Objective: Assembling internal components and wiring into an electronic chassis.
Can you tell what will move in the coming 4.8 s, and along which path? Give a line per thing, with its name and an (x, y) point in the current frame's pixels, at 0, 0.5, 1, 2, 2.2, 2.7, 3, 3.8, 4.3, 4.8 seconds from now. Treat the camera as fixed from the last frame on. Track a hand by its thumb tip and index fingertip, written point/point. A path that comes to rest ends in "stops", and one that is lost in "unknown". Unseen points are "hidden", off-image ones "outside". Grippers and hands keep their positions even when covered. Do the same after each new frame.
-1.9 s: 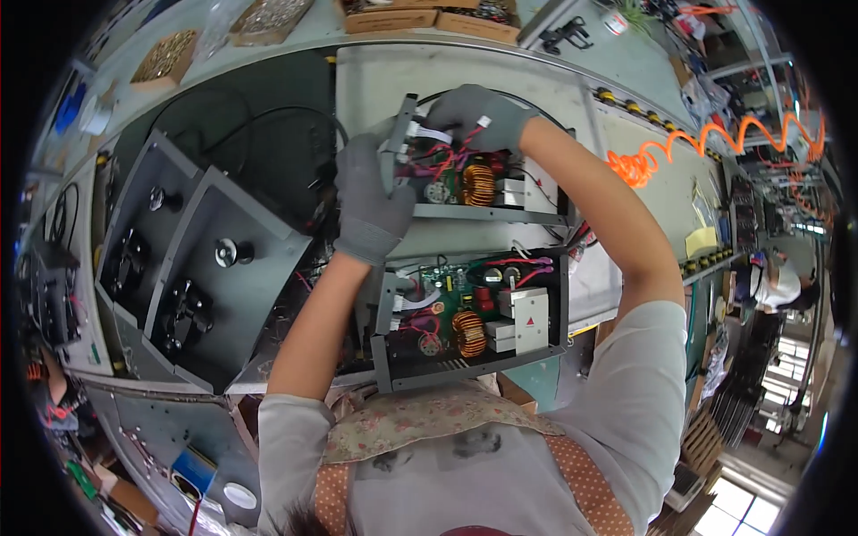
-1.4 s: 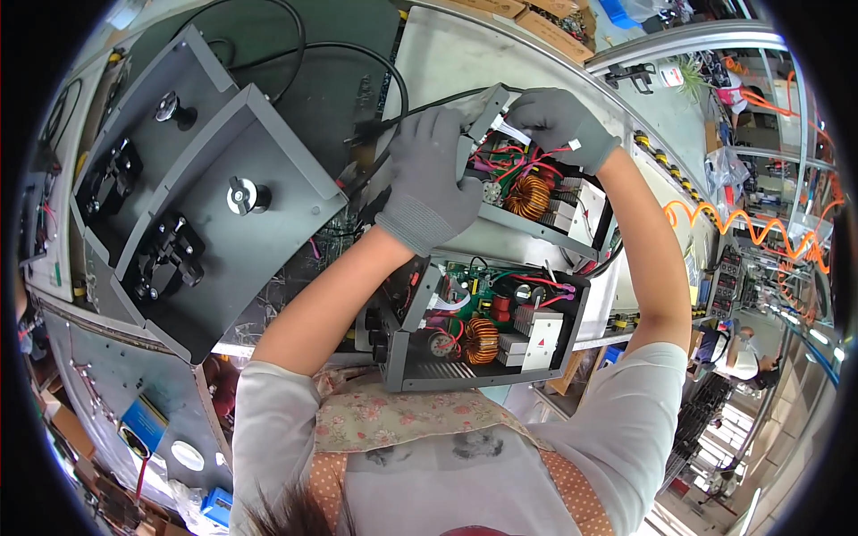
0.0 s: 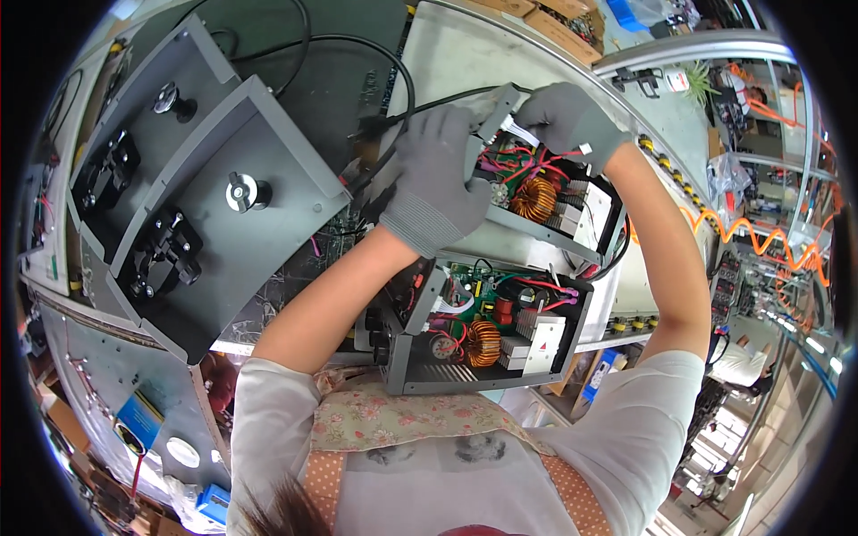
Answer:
left hand: (467, 174)/(468, 119) (476, 181)/(472, 125) (479, 183)/(474, 122) (486, 186)/(481, 126) (487, 185)/(482, 123) (484, 186)/(482, 125) (483, 184)/(481, 124) (471, 179)/(471, 121) (468, 177)/(469, 125) (459, 168)/(466, 110)
right hand: (537, 127)/(519, 125) (539, 128)/(528, 128) (541, 134)/(529, 131) (549, 140)/(533, 133) (550, 142)/(532, 132) (553, 150)/(529, 135) (555, 149)/(530, 132) (518, 128)/(526, 126) (553, 118)/(544, 100) (501, 147)/(504, 142)

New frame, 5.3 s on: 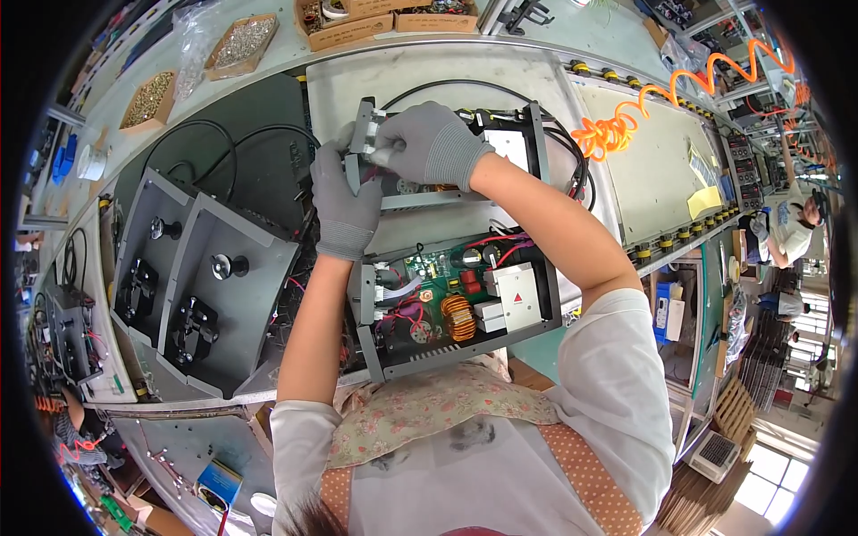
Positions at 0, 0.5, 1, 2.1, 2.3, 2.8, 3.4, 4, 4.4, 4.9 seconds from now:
right hand: (378, 157)/(389, 150) (375, 157)/(389, 148) (382, 133)/(391, 124) (449, 96)/(461, 86) (477, 101)/(494, 77) (507, 176)/(503, 172) (408, 130)/(413, 119) (428, 95)/(385, 88) (403, 112)/(389, 105) (392, 113)/(391, 111)

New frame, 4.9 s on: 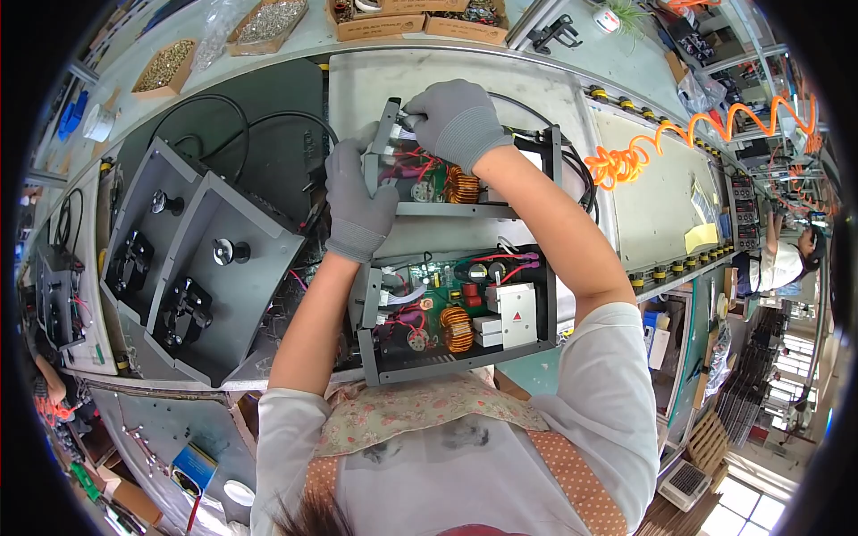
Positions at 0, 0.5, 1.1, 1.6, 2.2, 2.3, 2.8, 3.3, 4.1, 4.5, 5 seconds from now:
left hand: (383, 184)/(371, 136) (386, 183)/(372, 135) (376, 184)/(364, 135) (368, 185)/(360, 133) (420, 105)/(428, 67) (441, 97)/(440, 80) (452, 100)/(437, 100) (454, 123)/(455, 108) (470, 126)/(461, 116) (462, 136)/(454, 121) (466, 136)/(483, 121)
right hand: (415, 116)/(413, 113) (418, 113)/(411, 109) (399, 110)/(384, 98) (488, 153)/(495, 144) (532, 133)/(545, 119) (534, 138)/(542, 126) (547, 161)/(564, 137) (539, 179)/(553, 133) (521, 164)/(521, 152) (524, 162)/(524, 141) (515, 159)/(520, 146)

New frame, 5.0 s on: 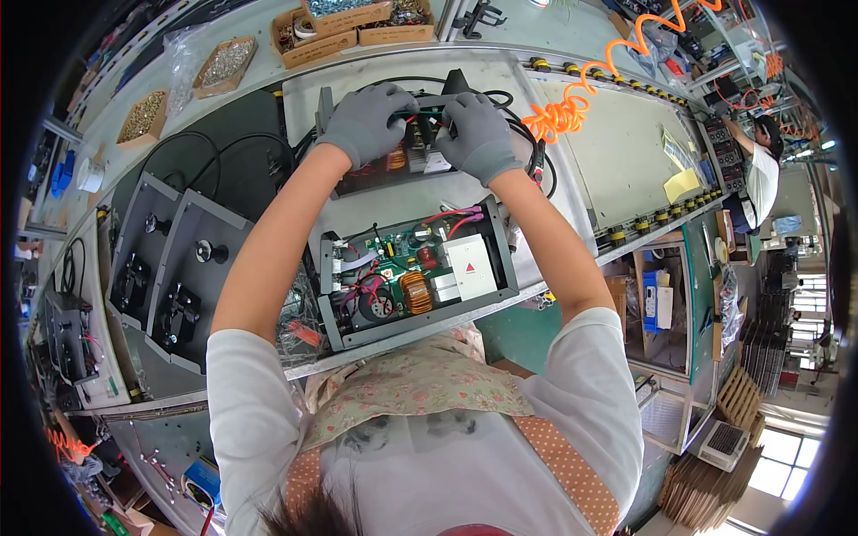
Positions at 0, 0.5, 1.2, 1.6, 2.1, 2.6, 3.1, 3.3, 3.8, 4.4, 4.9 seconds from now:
left hand: (398, 121)/(412, 106) (421, 125)/(422, 113) (420, 121)/(428, 117) (420, 116)/(426, 100) (422, 114)/(432, 108) (424, 107)/(438, 94) (422, 109)/(422, 96) stops

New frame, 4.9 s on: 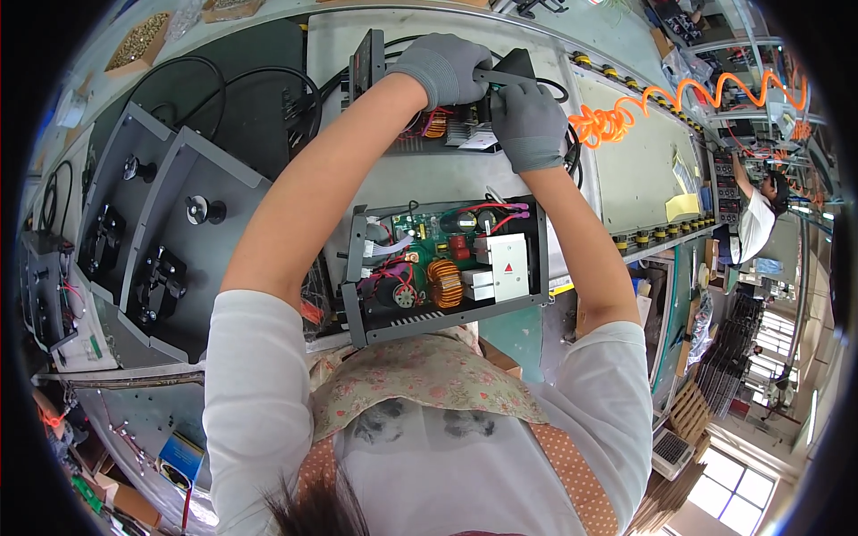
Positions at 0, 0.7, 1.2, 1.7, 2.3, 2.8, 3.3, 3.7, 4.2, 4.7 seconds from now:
open gray metal chassis with circuit board and wiring: (444, 107) (454, 106) (455, 120) (431, 122) (441, 126) stops
left hand: (479, 85)/(478, 68) (440, 77)/(437, 68) (432, 72)/(422, 63) (398, 67)/(408, 65) (405, 86)/(398, 59) (408, 64)/(413, 62) (420, 97)/(440, 75) (400, 101)/(409, 93) (411, 74)/(413, 71) (392, 91)/(412, 88)
right hand: (499, 97)/(508, 98) (505, 109)/(535, 79) (535, 113)/(549, 91) (493, 79)/(496, 70) (444, 95)/(441, 78) (451, 98)/(451, 87) (459, 107)/(447, 93) (454, 102)/(444, 98) (451, 100)/(428, 92) (468, 75)/(481, 72)

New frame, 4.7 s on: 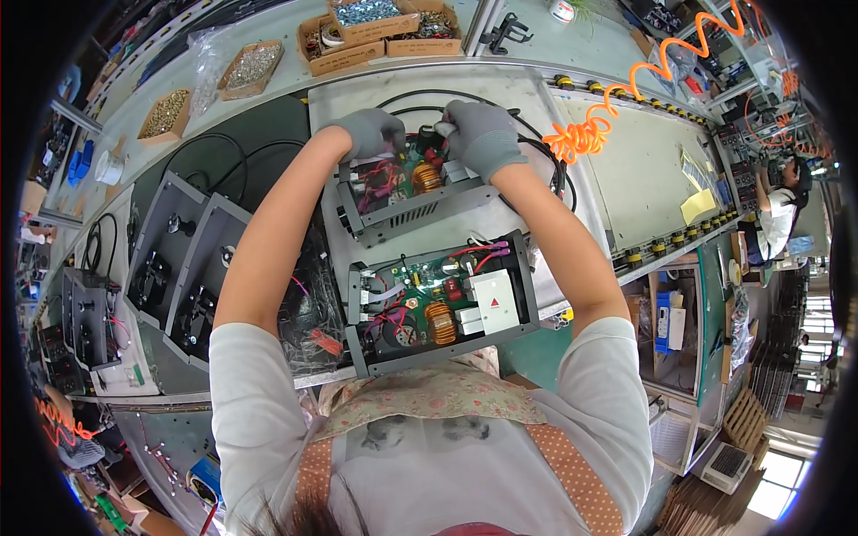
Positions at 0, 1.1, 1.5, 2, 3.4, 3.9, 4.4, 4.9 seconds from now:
left hand: (383, 151)/(401, 145) (450, 105)/(447, 96) (463, 117)/(462, 111) (455, 118)/(450, 113) (478, 126)/(474, 114) (460, 117)/(455, 115) (458, 119)/(452, 115) (465, 118)/(458, 113)
right hand: (439, 126)/(451, 120) (493, 112)/(498, 114) (495, 114)/(497, 118) (493, 118)/(496, 120) (497, 113)/(503, 117) (491, 123)/(499, 127) (491, 121)/(496, 130) (482, 125)/(494, 130)

